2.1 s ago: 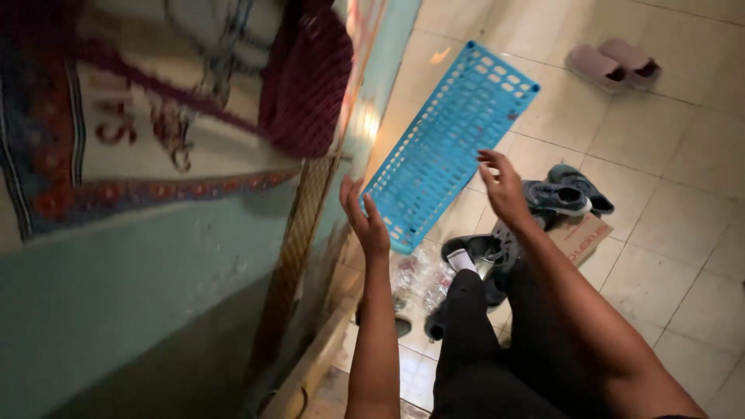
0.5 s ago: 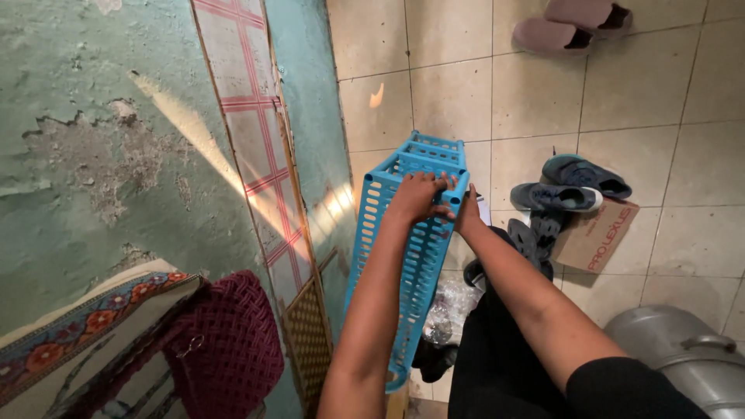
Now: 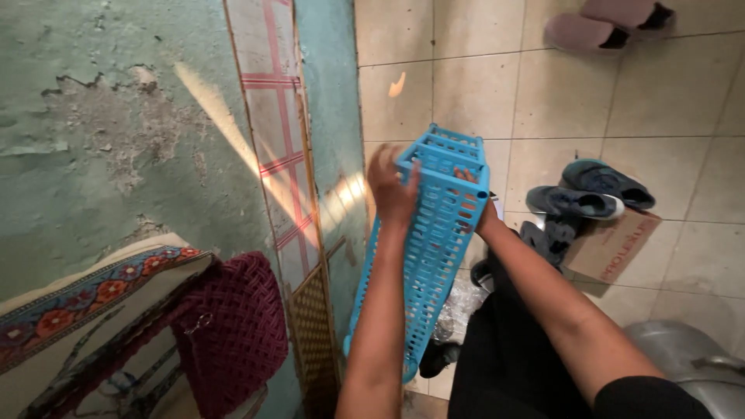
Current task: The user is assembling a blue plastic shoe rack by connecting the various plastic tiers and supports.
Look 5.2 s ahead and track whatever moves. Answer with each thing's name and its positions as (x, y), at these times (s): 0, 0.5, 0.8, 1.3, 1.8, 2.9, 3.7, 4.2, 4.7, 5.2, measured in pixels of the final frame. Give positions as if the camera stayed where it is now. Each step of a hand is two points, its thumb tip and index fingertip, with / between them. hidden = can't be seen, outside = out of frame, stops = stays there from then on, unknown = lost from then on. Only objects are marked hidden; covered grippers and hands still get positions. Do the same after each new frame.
blue plastic rack tier with curved handle: (417, 262) (421, 261) (423, 258) (422, 261) (422, 252) (378, 322) (435, 305) (420, 350) (404, 365) (448, 355)
left hand: (429, 170)/(412, 150) (401, 175)/(394, 167) (397, 174)/(387, 167) (389, 228)/(377, 224) (372, 286)/(351, 273) (363, 387)/(369, 389) (399, 383)/(418, 382) (393, 398)/(388, 364) (414, 396)/(395, 375) outside/(434, 393)
right hand: (456, 187)/(450, 171) (438, 204)/(434, 173) (462, 193)/(459, 180) (463, 234)/(456, 231) (464, 228)/(461, 233) (408, 367)/(405, 354) (479, 367)/(480, 342) outside/(487, 382) outside outside/(520, 405)

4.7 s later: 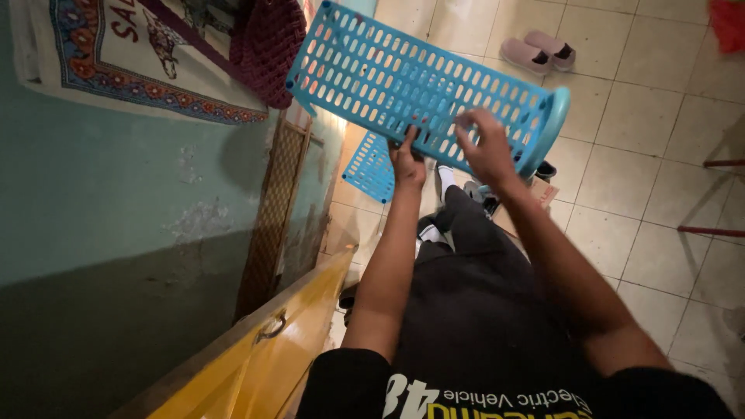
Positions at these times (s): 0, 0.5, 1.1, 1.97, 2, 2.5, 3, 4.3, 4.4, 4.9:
blue plastic rack tier with curved handle: (419, 91) (454, 84) (534, 98) (575, 118) (576, 118) (602, 116) (564, 112) (401, 91) (394, 96) (388, 99)
left hand: (416, 129)/(403, 115) (450, 125)/(439, 106) (463, 150)/(457, 140) (502, 184)/(495, 174) (503, 184)/(496, 174) (528, 178)/(518, 164) (488, 199)/(479, 189) (368, 215)/(367, 207) (378, 214)/(370, 209) (385, 212)/(378, 215)
right hand: (457, 129)/(460, 123) (513, 122)/(498, 116) (603, 128)/(585, 115) (663, 138)/(635, 133) (664, 139)/(637, 133) (691, 137)/(668, 130) (654, 117)/(630, 109) (446, 69)/(434, 74) (437, 74)/(428, 78) (415, 79)/(409, 85)

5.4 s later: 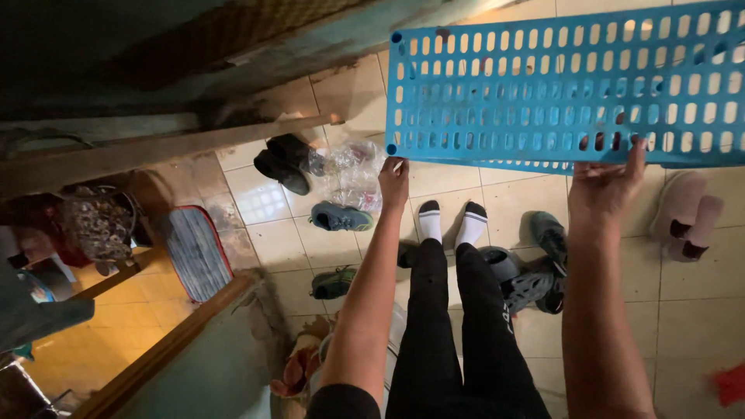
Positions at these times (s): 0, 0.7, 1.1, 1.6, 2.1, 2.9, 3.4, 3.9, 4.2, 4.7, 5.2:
blue plastic rack tier with curved handle: (570, 91) (537, 116) (531, 123) (528, 130) (528, 138) (523, 138) (521, 135) (518, 136) stops
right hand: (644, 143)/(628, 133) (639, 171)/(624, 154) (588, 172)/(583, 154) (492, 177)/(505, 162) (490, 184)/(500, 176) stops

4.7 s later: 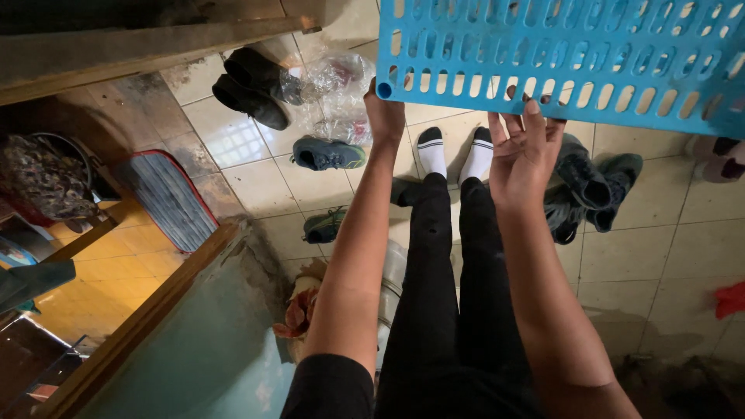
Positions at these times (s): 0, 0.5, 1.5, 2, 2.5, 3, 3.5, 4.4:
blue plastic rack tier with curved handle: (570, 37) (566, 44) (728, 37) (728, 37) (695, 24) (571, 50) (597, 57) (598, 58)
left hand: (398, 82)/(397, 68) (403, 78)/(397, 70) (609, 94)/(620, 72) outside outside outside outside outside
right hand: (531, 106)/(546, 94) (528, 107)/(540, 95) (621, 151)/(632, 124) outside outside outside outside outside

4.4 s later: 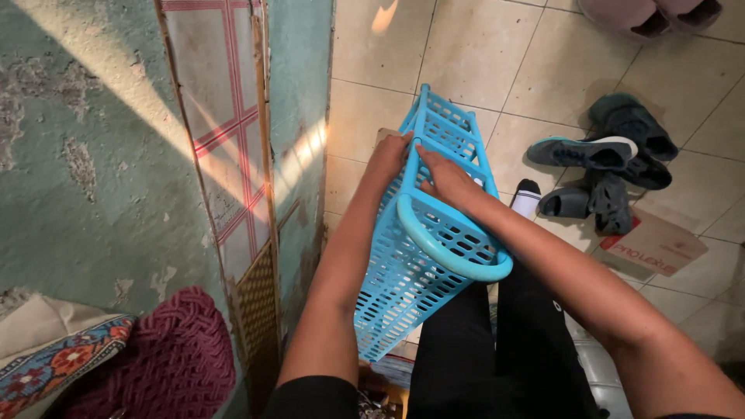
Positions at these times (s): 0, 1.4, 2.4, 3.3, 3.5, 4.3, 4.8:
blue plastic rack tier with curved handle: (410, 265) (411, 267) (424, 292) (390, 282) (403, 291) (397, 277) (418, 294)
left hand: (407, 149)/(414, 131) (409, 158)/(410, 149) (440, 152)/(444, 138) (470, 221)/(469, 198) (480, 219)/(479, 190) (479, 191)/(465, 166) (491, 219)/(487, 190)
right hand: (424, 183)/(416, 143) (421, 174)/(413, 151) (504, 179)/(497, 173) (497, 199)/(491, 180) (503, 201)/(496, 183) (516, 192)/(506, 183) (508, 202)/(509, 188)

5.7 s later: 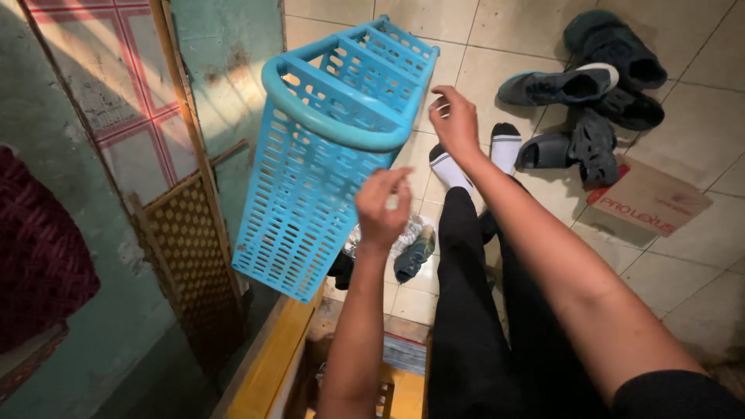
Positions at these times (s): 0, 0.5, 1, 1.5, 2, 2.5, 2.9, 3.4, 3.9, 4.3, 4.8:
blue plastic rack tier with curved handle: (309, 186) (308, 180) (305, 175) (313, 172) (307, 184) (285, 189) (288, 187) (291, 186) (298, 186) (301, 182) (292, 195)
left hand: (407, 178)/(412, 165) (390, 133)/(367, 110) (390, 123)/(366, 99) (401, 121)/(374, 100) (308, 133)/(301, 117) (245, 47)/(258, 45) (256, 48)/(273, 50) (258, 50)/(274, 52) (265, 54)/(282, 56) (265, 56)/(281, 58) (265, 121)/(276, 102)
right hand: (430, 107)/(431, 89) (416, 102)/(416, 95) (414, 96)/(413, 89) (420, 95)/(419, 86) (414, 63)/(406, 47) (323, 58)/(321, 34) (323, 56)/(324, 47) (324, 60)/(323, 47) (328, 62)/(328, 49) (354, 55)/(346, 34) (389, 52)/(378, 37)

